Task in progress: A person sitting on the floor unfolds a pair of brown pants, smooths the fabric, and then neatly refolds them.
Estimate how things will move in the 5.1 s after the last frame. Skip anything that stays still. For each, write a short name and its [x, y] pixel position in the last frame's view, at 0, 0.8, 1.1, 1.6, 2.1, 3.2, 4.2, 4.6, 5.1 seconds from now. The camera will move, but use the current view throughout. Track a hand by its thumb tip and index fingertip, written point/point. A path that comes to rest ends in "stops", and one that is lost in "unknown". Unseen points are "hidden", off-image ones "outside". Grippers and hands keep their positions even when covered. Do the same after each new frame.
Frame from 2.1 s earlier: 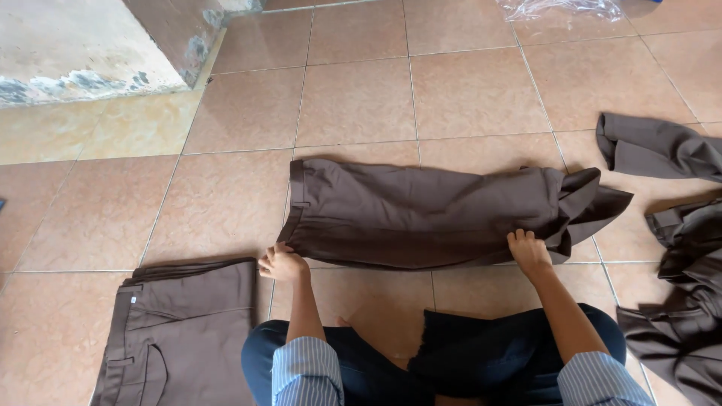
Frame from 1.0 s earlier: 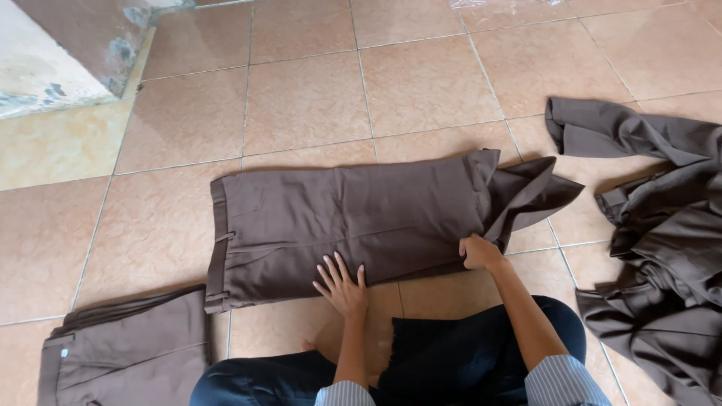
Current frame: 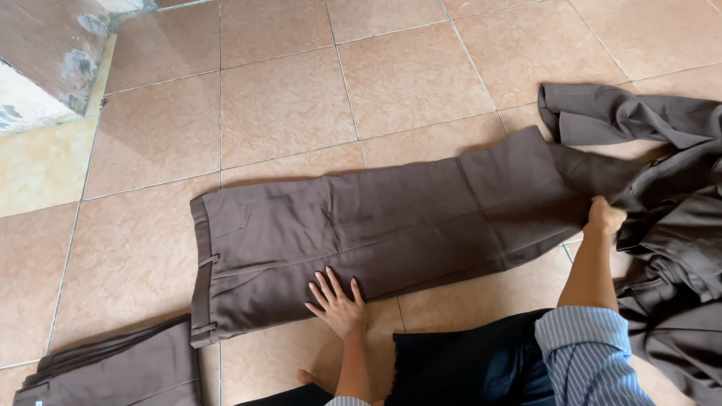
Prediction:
brown pants: [400, 229] [403, 229] [407, 228] [406, 231] [394, 224] [386, 212] [379, 219] [385, 218] [393, 219]
left hand: [354, 281]/[326, 268] [353, 282]/[325, 269] [350, 282]/[323, 270] [349, 288]/[321, 273] [354, 281]/[319, 273] [264, 280]/[236, 282] [269, 286]/[239, 289] [268, 287]/[241, 290] [242, 309]/[218, 335]
right hand: [598, 198]/[603, 209] [601, 216]/[606, 235] [626, 203]/[633, 202] [595, 212]/[638, 211] [351, 233]/[345, 214] [418, 230]/[427, 207] [348, 174]/[355, 155] [318, 271]/[308, 250] [384, 241]/[387, 220]

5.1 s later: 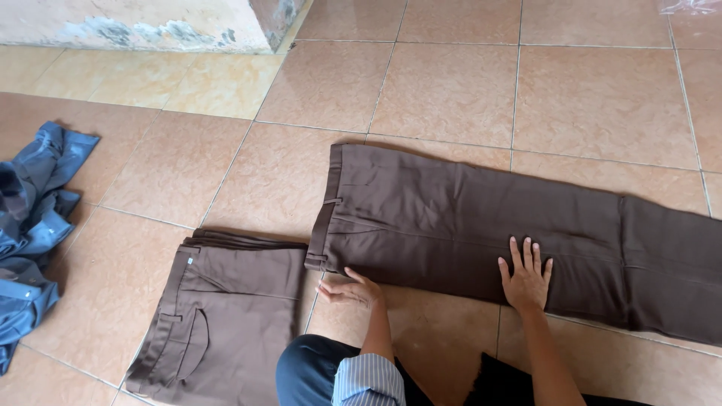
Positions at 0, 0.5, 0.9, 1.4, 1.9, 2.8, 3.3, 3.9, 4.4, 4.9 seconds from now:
brown pants: [519, 239] [525, 241] [528, 240] [525, 244] [536, 250] [524, 238] [532, 243] [524, 242] [525, 243] [515, 244]
left hand: [346, 267]/[321, 280] [335, 226]/[326, 229] [345, 218]/[344, 226] [346, 211]/[336, 215] [368, 230]/[348, 206] [424, 265]/[406, 244] [428, 269]/[411, 247] [425, 266]/[408, 245] stops
right hand: [501, 259]/[512, 238] [453, 246]/[468, 225] [369, 225]/[370, 220] [347, 238]/[345, 237] [431, 266]/[431, 247] [551, 235]/[573, 218] [479, 209]/[483, 190] [526, 244]/[528, 220] [573, 221]/[587, 200] [623, 278]/[636, 249]

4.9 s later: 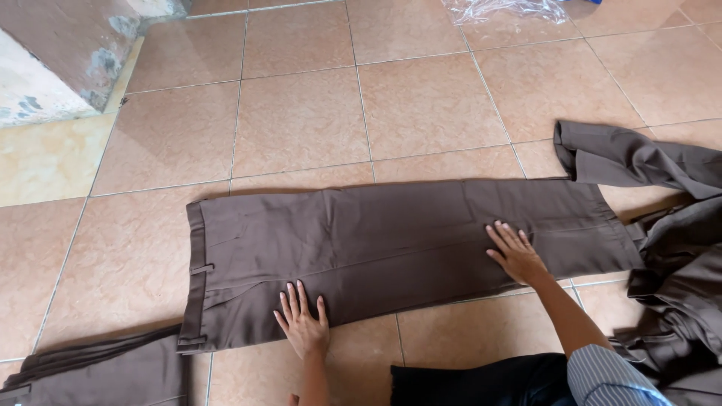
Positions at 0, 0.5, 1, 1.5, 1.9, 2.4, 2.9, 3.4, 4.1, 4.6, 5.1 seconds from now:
brown pants: [400, 250] [397, 252] [397, 248] [404, 250] [403, 250] [394, 250] [351, 265] [341, 261] [340, 262] [372, 258] [400, 268]
left hand: [321, 299]/[297, 283] [317, 300]/[294, 283] [317, 299]/[294, 282] [317, 299]/[294, 282] [328, 306]/[291, 286] [319, 271]/[300, 265] [392, 211]/[401, 219] [369, 241]/[362, 226] [340, 265]/[326, 260] [400, 274]/[384, 249] [414, 226]/[419, 221]
right hand: [490, 254]/[491, 226] [507, 248]/[514, 221] [564, 251]/[579, 233] [589, 261]/[636, 265] [588, 260]/[590, 273] [570, 215]/[588, 206] [434, 264]/[416, 255] [420, 285]/[417, 266] [461, 251]/[479, 246] [512, 226]/[512, 221] [510, 214]/[508, 206]

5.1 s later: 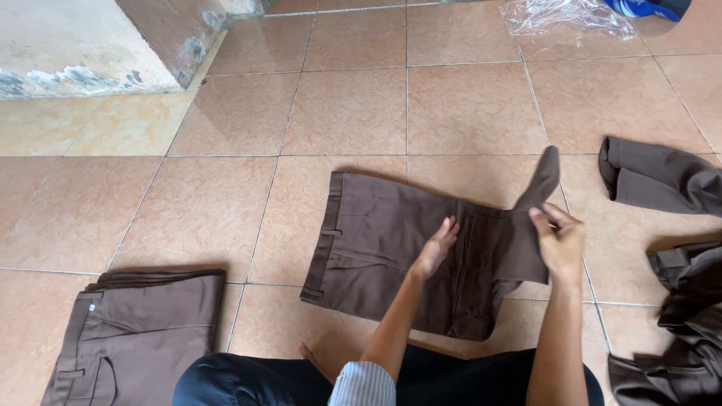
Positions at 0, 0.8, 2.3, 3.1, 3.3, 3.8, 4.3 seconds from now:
brown pants: [423, 254] [394, 255] [416, 224] [406, 256] [405, 260] [408, 270] [404, 273]
left hand: [443, 218]/[450, 216] [346, 232]/[343, 211] [347, 217]/[348, 207] [357, 255]/[341, 249] [347, 254]/[338, 255] [351, 287]/[335, 275] [394, 275]/[392, 250]
right hand: [537, 212]/[537, 205] [438, 250]/[448, 233] [509, 233]/[503, 236] [472, 270]/[482, 280] [473, 266]/[482, 275] [476, 301]/[482, 289] [396, 275]/[394, 252]

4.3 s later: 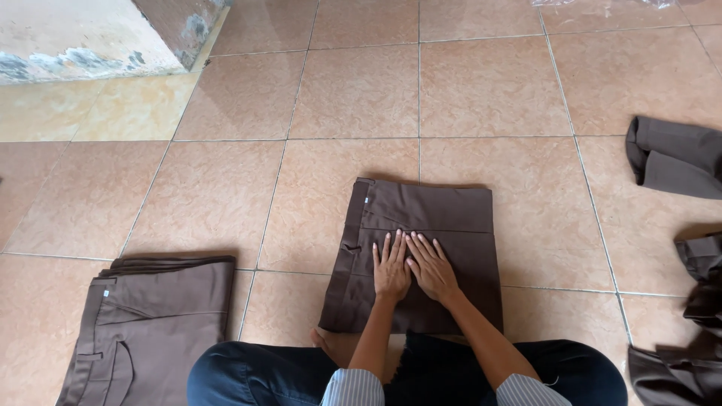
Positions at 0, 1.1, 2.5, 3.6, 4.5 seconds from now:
brown pants: [417, 259] [423, 255] [425, 259] [350, 237] [140, 343]
left hand: [407, 261]/[405, 235] [407, 239]/[395, 216] [367, 251]/[345, 250] [282, 232]/[277, 223] [72, 344]/[54, 338]
right hand: [409, 261]/[407, 238] [451, 230]/[456, 208] [480, 254]/[502, 254] [412, 217]/[421, 203] [189, 334]/[203, 316]

